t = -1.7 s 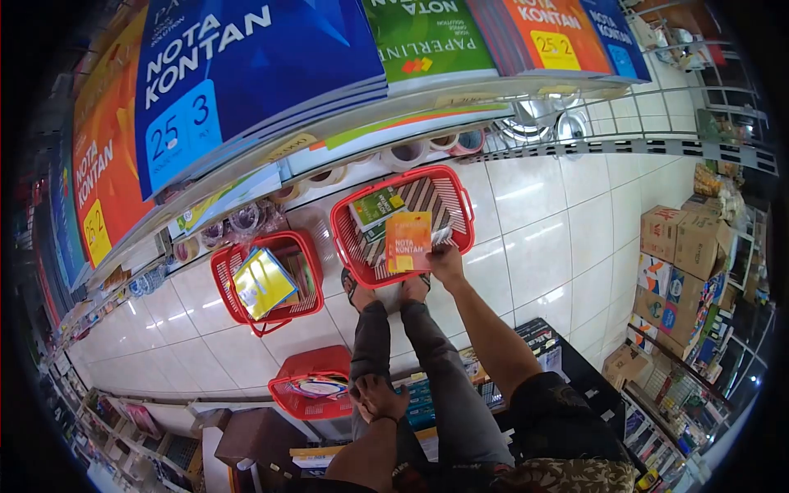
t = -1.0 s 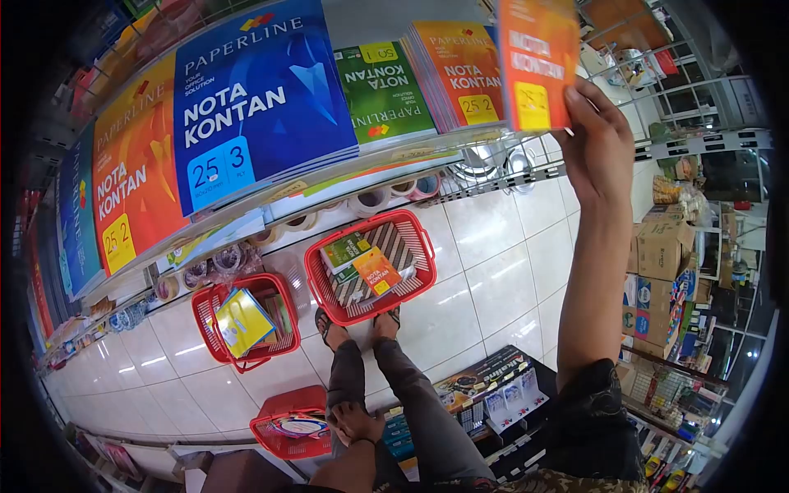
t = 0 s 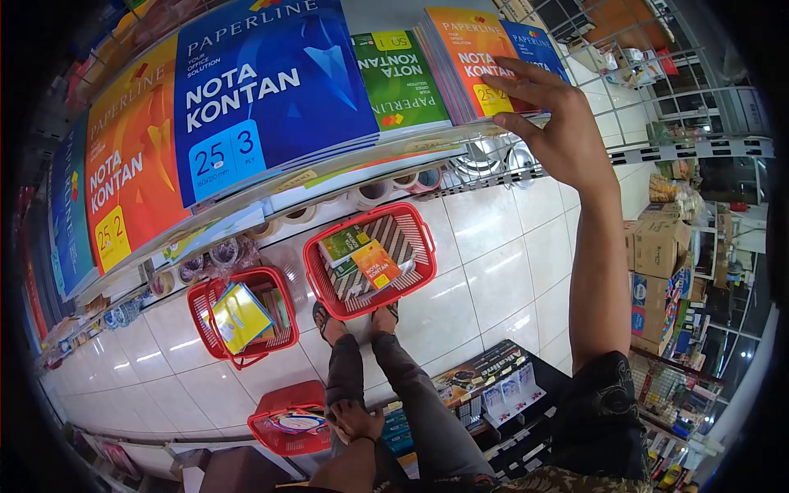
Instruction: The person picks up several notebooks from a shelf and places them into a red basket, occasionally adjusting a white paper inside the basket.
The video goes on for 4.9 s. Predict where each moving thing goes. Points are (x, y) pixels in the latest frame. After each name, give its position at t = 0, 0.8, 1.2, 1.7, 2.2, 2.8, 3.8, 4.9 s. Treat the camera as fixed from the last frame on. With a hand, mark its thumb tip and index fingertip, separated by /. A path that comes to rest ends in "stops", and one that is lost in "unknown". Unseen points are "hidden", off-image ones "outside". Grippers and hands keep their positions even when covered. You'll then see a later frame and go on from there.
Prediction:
small orange Nota Kontan notebook: (481, 62) (484, 64) (489, 75) (489, 75) (489, 75) hidden hidden hidden
small orange Nota Kontan notebook: (376, 264) (376, 264) (376, 264) (372, 267) (459, 229) (490, 66) stops
small green Nota Kontan notebook: hidden hidden hidden hidden hidden hidden (351, 246) (346, 276)
right hand: (504, 114)/(492, 78) (505, 115)/(497, 74) (388, 274)/(387, 260) (390, 273)/(395, 277) (508, 256)/(520, 233) (541, 124)/(560, 91) (509, 126)/(511, 91) (367, 281)/(365, 258)

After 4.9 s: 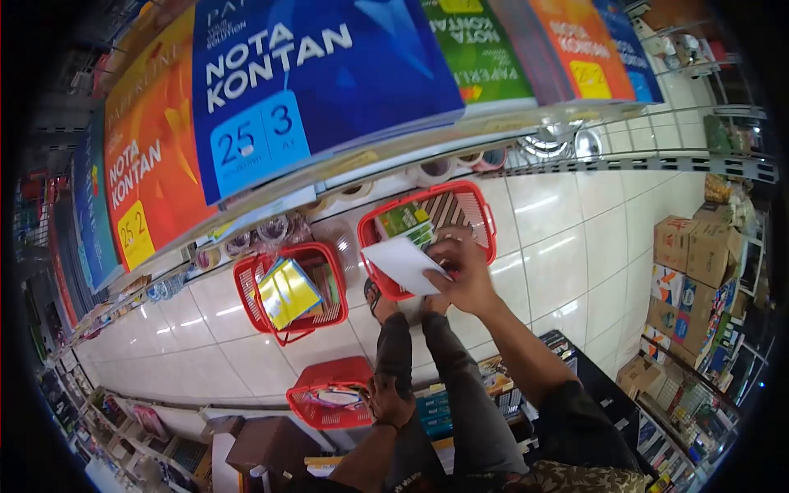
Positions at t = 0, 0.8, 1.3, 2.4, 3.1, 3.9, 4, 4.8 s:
small green Nota Kontan notebook: (404, 264) (624, 10) (483, 34) (448, 47) (450, 60) (553, 62) stops
small green Nota Kontan notebook: hidden (402, 223) (402, 223) (402, 223) (402, 223) (402, 223) (394, 222) (513, 307)

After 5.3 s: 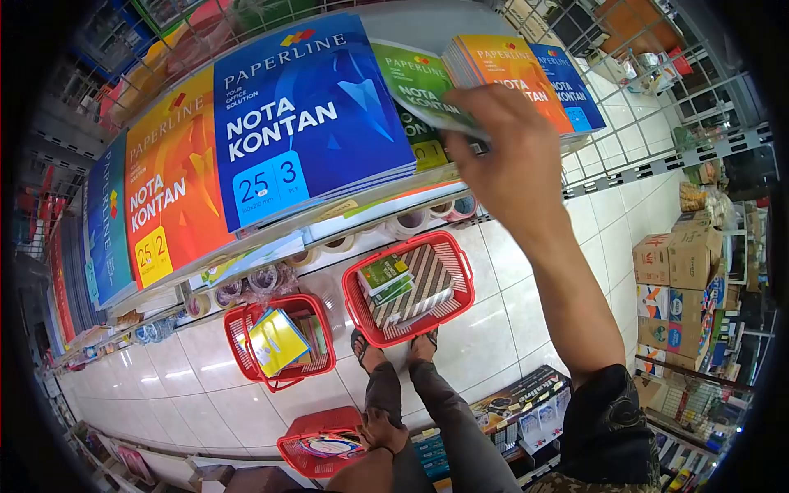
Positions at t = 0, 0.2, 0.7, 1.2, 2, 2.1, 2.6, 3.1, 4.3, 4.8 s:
small green Nota Kontan notebook: (427, 89) (417, 97) (413, 94) (436, 121) stops
small green Nota Kontan notebook: (382, 271) (382, 271) (382, 271) (382, 271) (382, 271) (382, 271) (382, 271) (382, 271) (415, 277) (598, 129)
right hand: (461, 127)/(460, 96) (444, 155)/(429, 132) (443, 162)/(434, 150) (429, 109)/(434, 80) (428, 81)/(425, 72) (429, 82)/(427, 73) (451, 96)/(444, 79) (394, 303)/(393, 297) (435, 324)/(430, 288) (672, 172)/(698, 170)

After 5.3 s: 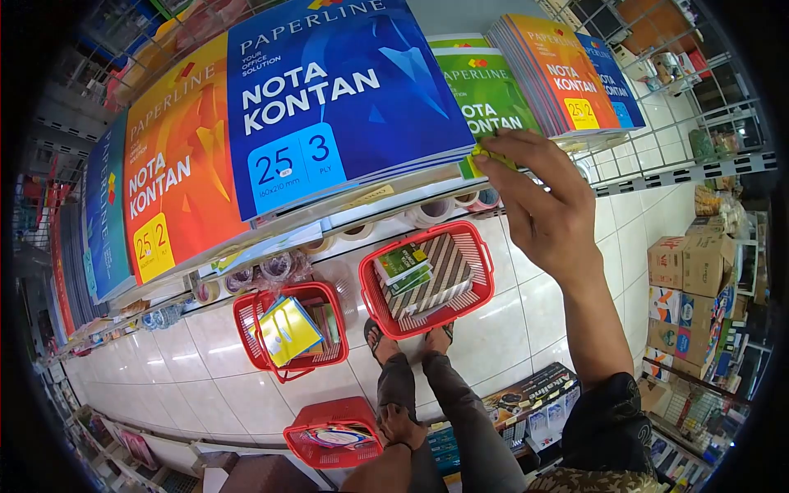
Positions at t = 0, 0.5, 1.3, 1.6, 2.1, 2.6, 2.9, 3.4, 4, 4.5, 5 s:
small green Nota Kontan notebook: (483, 106) (478, 88) (477, 90) (476, 90) (486, 105) (486, 105) (486, 105) (486, 105) hidden hidden hidden
small green Nota Kontan notebook: (401, 260) (401, 260) (401, 260) (401, 260) (401, 260) (403, 258) (398, 274) (630, 231) (459, 87) (450, 88) (435, 59)
right hand: (506, 183)/(488, 158) (509, 165)/(476, 139) (505, 172)/(478, 142) (506, 173)/(478, 142) (447, 273)/(444, 259) (407, 280)/(406, 273) (424, 300)/(424, 251) (650, 330)/(657, 296) (486, 155)/(478, 127) (472, 169)/(476, 110) (454, 113)/(462, 78)

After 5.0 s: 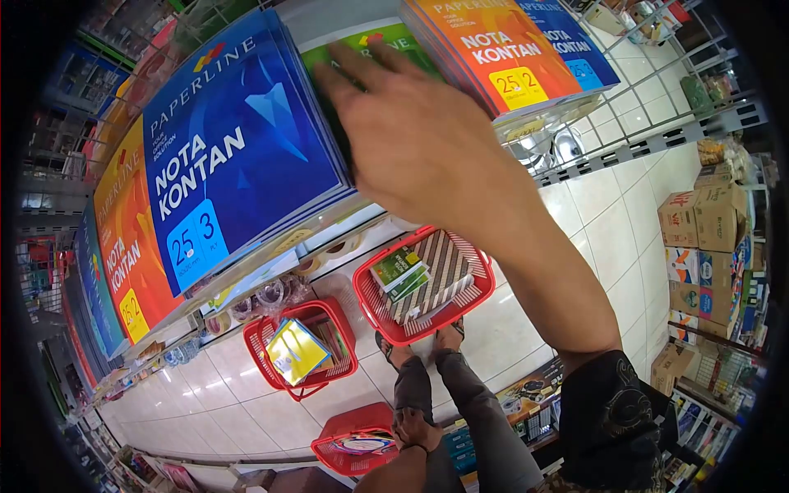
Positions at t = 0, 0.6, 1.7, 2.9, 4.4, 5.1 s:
small green Nota Kontan notebook: (367, 62) (363, 54) (449, 83) (449, 83) hidden hidden
small green Nota Kontan notebook: (396, 265) (396, 265) (393, 267) (415, 55) (401, 112) (401, 112)
small green Nota Kontan notebook: hidden hidden hidden (366, 273) (366, 273) (377, 285)
right hand: (350, 134)/(352, 90) (351, 121)/(349, 83) (411, 289)/(409, 280) (453, 143)/(441, 57) (425, 245)/(421, 217) (400, 293)/(385, 273)

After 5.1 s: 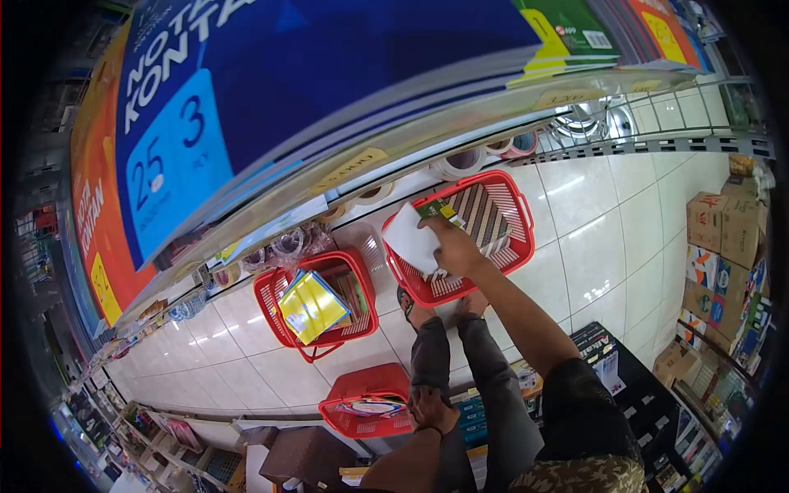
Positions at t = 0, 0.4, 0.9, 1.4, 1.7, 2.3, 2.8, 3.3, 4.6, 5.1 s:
small green Nota Kontan notebook: (413, 239) (529, 339) outside outside outside outside (520, 28) stops
small green Nota Kontan notebook: hidden (435, 232) (435, 232) (435, 232) (435, 232) (435, 232) (435, 232) (449, 226) (547, 251) (693, 361)
right hand: (440, 251)/(426, 226) (589, 303)/(579, 271) (554, 69)/outside outside outside outside (462, 241)/(463, 225) (440, 240)/(443, 232) (503, 268)/(511, 255) (580, 276)/(578, 287)

